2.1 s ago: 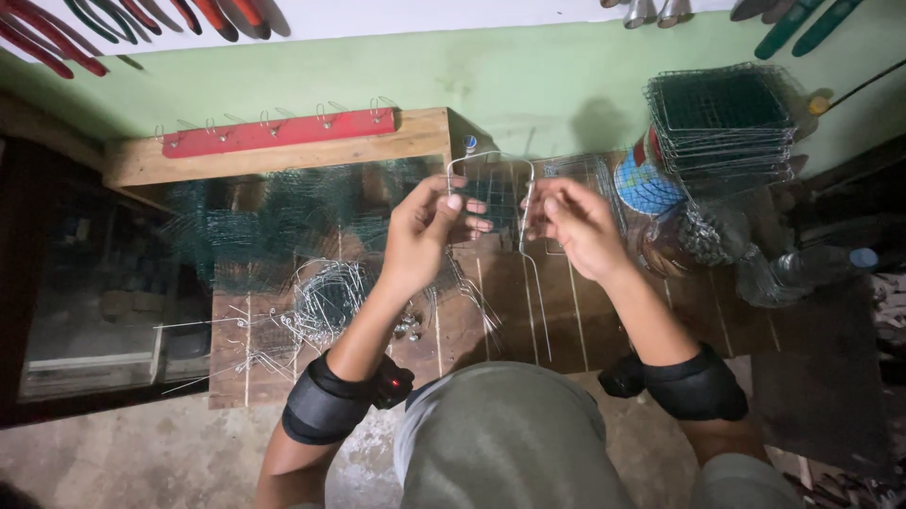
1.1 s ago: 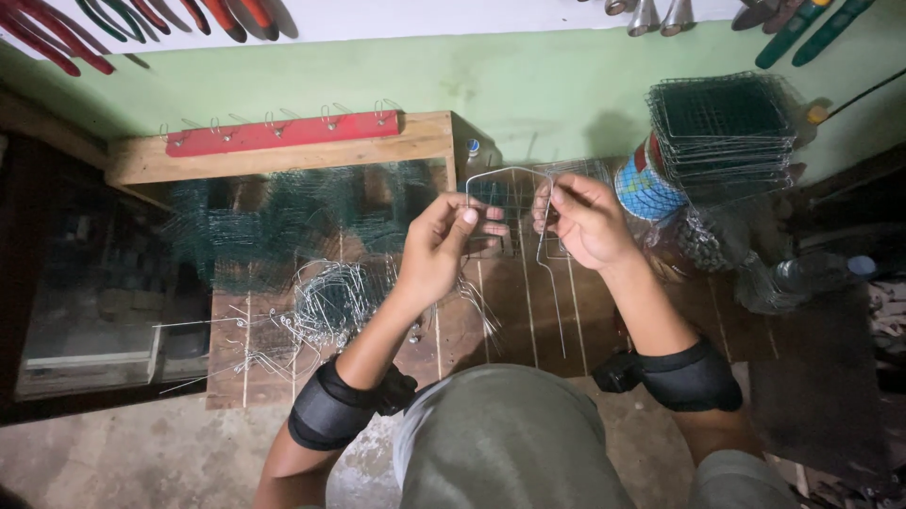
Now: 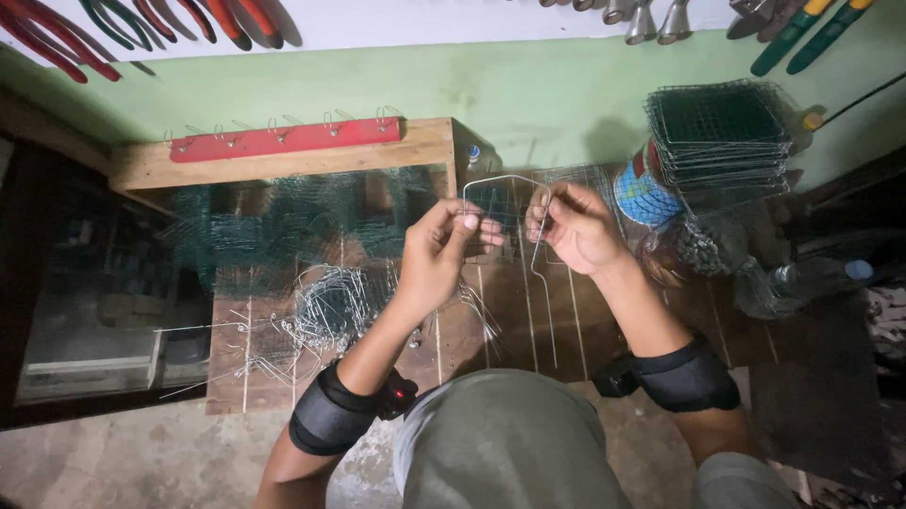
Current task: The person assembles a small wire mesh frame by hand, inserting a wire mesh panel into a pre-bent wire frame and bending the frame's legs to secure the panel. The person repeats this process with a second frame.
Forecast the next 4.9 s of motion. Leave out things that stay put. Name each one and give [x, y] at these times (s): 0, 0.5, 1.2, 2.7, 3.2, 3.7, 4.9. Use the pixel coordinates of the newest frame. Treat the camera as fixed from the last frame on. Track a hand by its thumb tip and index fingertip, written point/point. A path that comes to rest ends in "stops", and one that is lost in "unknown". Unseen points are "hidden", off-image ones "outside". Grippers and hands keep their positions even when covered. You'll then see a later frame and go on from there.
bent silver wire frame: [524, 180] [520, 177] [518, 175] [510, 186] [508, 190] [507, 185] [529, 167]
left hand: [473, 217]/[482, 215] [470, 218]/[481, 216] [474, 217]/[473, 198] [465, 205]/[472, 199] [463, 211]/[470, 202] [458, 208]/[460, 199] [469, 251]/[468, 232]
right hand: [554, 204]/[547, 207] [546, 200]/[545, 208] [540, 215]/[541, 193] [537, 220]/[533, 213] [532, 215]/[527, 215] [533, 206]/[526, 205] [540, 252]/[534, 245]

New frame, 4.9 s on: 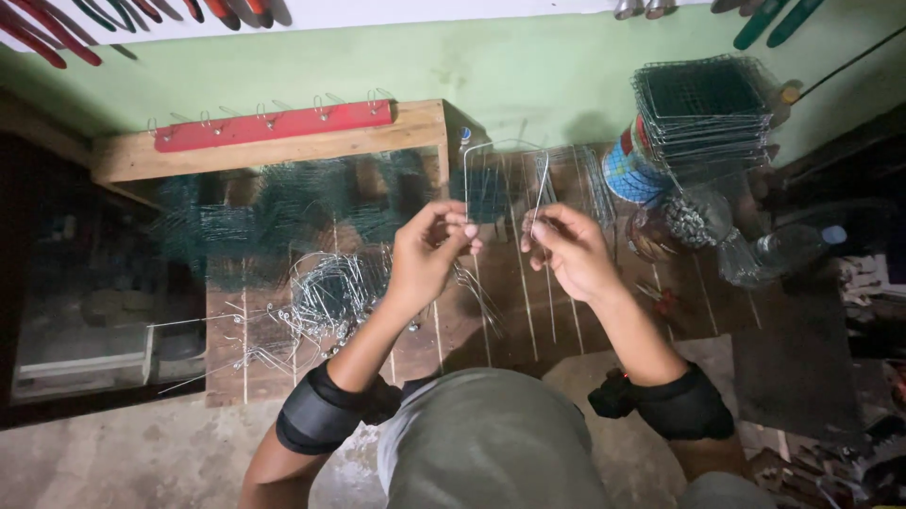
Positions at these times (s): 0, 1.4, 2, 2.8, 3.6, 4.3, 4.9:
bent silver wire frame: [527, 143] [453, 149] [457, 143] [442, 164] [468, 179] [462, 180] [463, 172]
left hand: [469, 230]/[468, 211] [409, 206]/[409, 197] [412, 204]/[413, 194] [422, 190]/[413, 190] [448, 207]/[432, 177] [444, 210]/[429, 187] [442, 208]/[425, 177]
right hand: [539, 229]/[533, 222] [498, 247]/[490, 253] [496, 244]/[483, 245] [491, 250]/[482, 245] [497, 207]/[489, 197] [486, 205]/[481, 207] [490, 201]/[483, 200]

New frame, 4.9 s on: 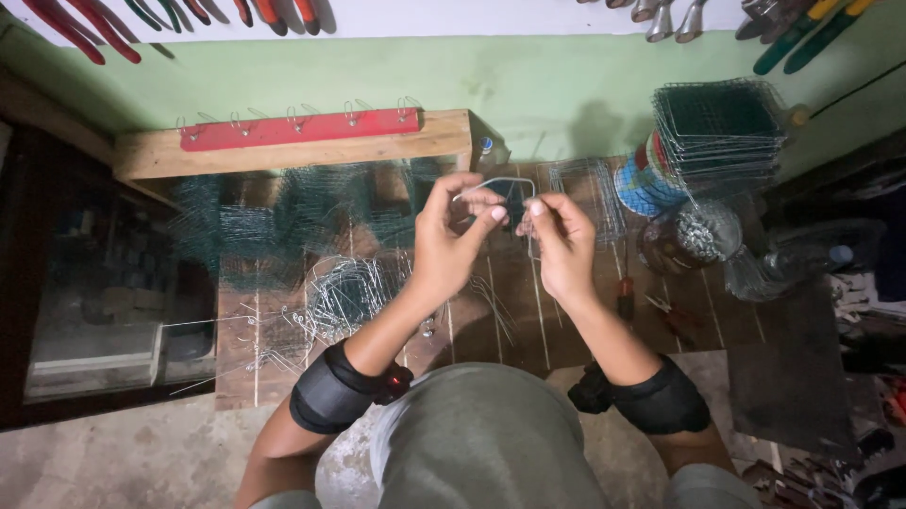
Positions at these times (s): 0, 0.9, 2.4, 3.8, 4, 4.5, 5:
bent silver wire frame: [515, 178] [527, 192] [525, 226] [519, 193] [524, 186] [549, 145] [561, 169]
left hand: [497, 212]/[481, 181] [480, 206]/[479, 204] [506, 234]/[506, 229] [497, 209]/[492, 200] [506, 226]/[503, 208] [499, 193]/[491, 185] [517, 227]/[522, 205]
right hand: [536, 207]/[529, 206] [548, 218]/[537, 219] [536, 232]/[520, 216] [530, 200]/[515, 189] [538, 191]/[523, 183] [561, 200]/[551, 196] [579, 213]/[572, 215]

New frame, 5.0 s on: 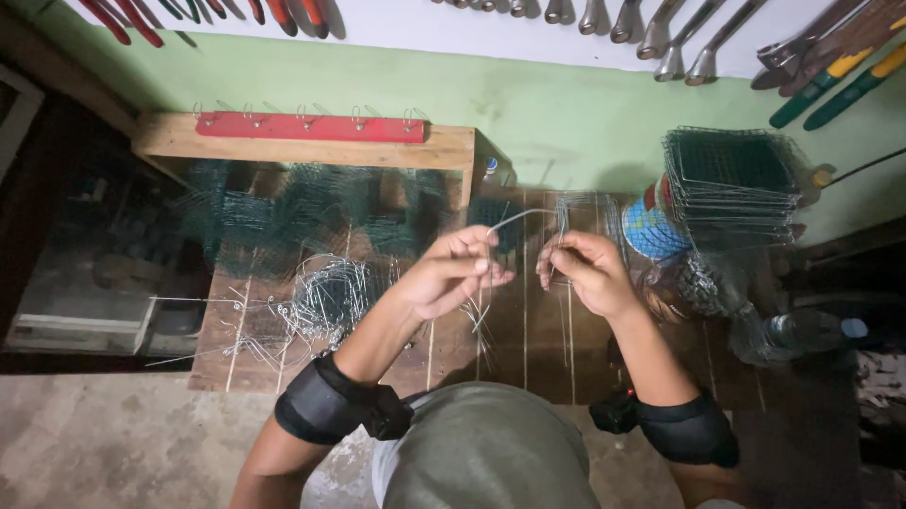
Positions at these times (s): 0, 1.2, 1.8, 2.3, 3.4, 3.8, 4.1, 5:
bent silver wire frame: [539, 211] [539, 190] [509, 225] [532, 216] [535, 235] [534, 253] [534, 228] [530, 236]
left hand: [485, 263]/[493, 241] [488, 234]/[474, 203] [481, 246]/[468, 222] [488, 260]/[477, 232] [485, 275]/[476, 240] [483, 299]/[484, 268] [480, 265]/[466, 234] [484, 272]/[482, 241]
right hand: [556, 256]/[548, 257] [554, 237]/[548, 234] [527, 269]/[524, 266] [551, 263]/[544, 260] [559, 284]/[551, 285] [557, 294]/[548, 295] [554, 276]/[547, 275] [549, 276]/[541, 275]

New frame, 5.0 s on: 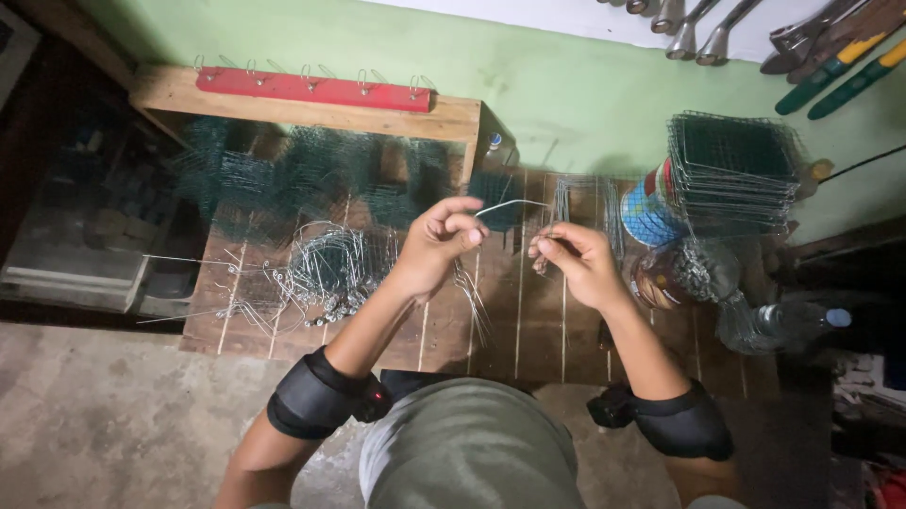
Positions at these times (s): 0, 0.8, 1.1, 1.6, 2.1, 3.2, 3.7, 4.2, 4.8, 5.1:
bent silver wire frame: [528, 202] [550, 153] hidden [511, 58] hidden [531, 62] [544, 91] [532, 133] [530, 156] [535, 167]
left hand: [479, 235]/[480, 205] [480, 228]/[479, 203] [458, 206]/[461, 188] [447, 184]/[441, 169] [444, 202]/[439, 185] [456, 197]/[445, 141] [470, 217]/[474, 207] [468, 235]/[470, 226] [463, 243]/[463, 239] [465, 246]/[466, 239]
right hand: [544, 244]/[536, 243] [545, 235]/[537, 236] [532, 234]/[519, 218] [539, 225]/[533, 220] [532, 228]/[522, 234] [540, 226]/[526, 229] [547, 231]/[531, 233] [532, 248]/[524, 253] [535, 258]/[527, 263] [534, 261]/[524, 265]

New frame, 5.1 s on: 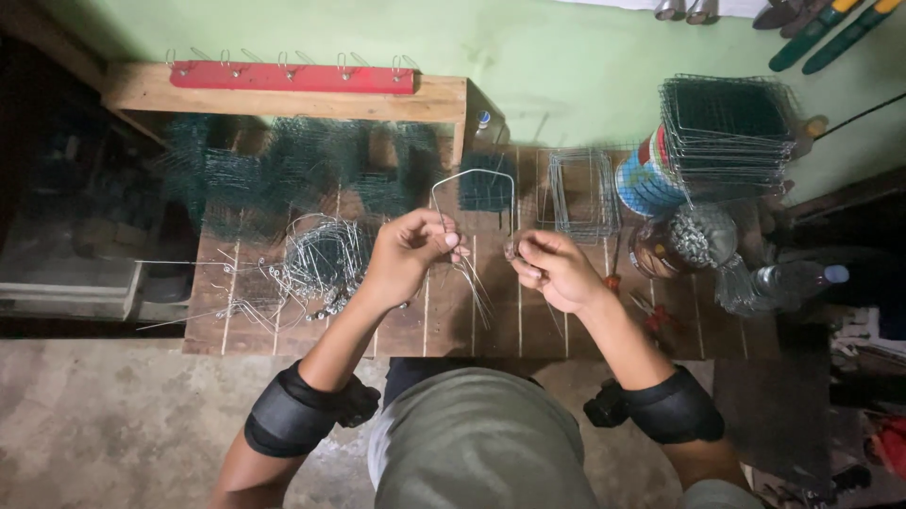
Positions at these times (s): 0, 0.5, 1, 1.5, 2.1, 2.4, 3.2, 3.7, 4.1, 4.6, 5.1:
bent silver wire frame: [491, 171] [503, 161] [682, 157] [874, 150] [874, 150] [874, 150] hidden hidden hidden hidden hidden
left hand: [453, 236]/[453, 230] [446, 224]/[443, 221] [507, 206]/[504, 191] [544, 209]/[538, 191] [619, 234]/[622, 206] [660, 256]/[667, 226] [719, 265]/[736, 254] [782, 299]/[804, 292] [768, 295]/[786, 289] [759, 300]/[773, 293] [745, 298]/[758, 291]
right hand: [526, 247]/[516, 252] [519, 259]/[513, 245] [604, 247]/[600, 240] [681, 214]/[705, 197] [806, 297]/[824, 272] [849, 307]/[857, 286] [841, 326]/[846, 310] [790, 324]/[791, 311] [752, 309]/[752, 308] [736, 292]/[745, 284] [739, 297]/[742, 291]

